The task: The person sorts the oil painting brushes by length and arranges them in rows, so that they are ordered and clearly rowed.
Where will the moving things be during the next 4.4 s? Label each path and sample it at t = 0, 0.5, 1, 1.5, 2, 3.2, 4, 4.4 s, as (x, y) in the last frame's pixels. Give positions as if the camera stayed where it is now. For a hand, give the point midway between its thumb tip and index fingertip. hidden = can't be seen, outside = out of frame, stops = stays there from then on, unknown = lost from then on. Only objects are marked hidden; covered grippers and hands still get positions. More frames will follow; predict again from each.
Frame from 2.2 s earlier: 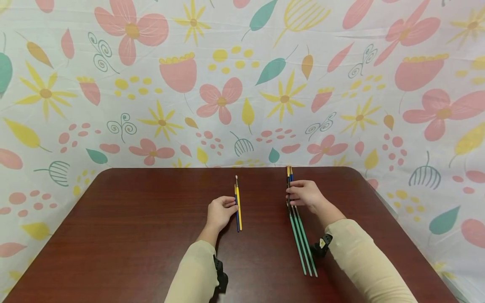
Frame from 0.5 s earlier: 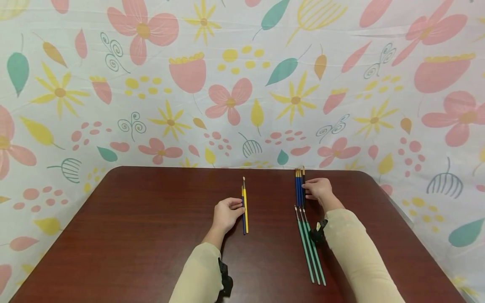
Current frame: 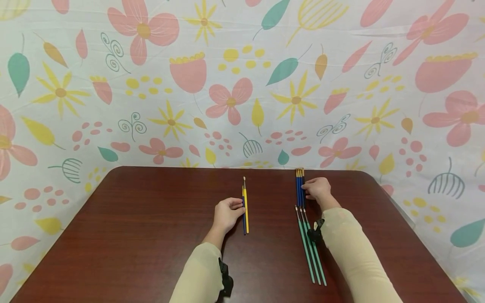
right hand: (312, 184) (311, 186) (311, 185) (305, 183) (288, 188) (258, 195) (253, 197) (254, 194)

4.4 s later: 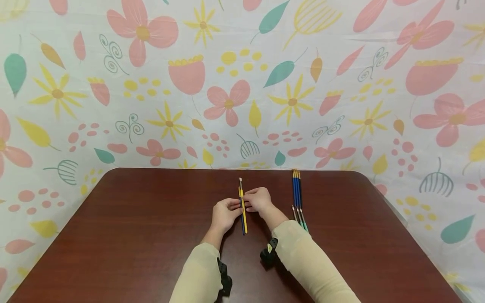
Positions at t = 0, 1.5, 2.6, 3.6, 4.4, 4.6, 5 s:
long yellow paintbrush: (243, 206) (248, 205) (277, 210) (303, 220) (313, 236) (315, 240) (317, 244)
right hand: (251, 195) (254, 196) (283, 200) (307, 211) (319, 228) (320, 231) (321, 235)

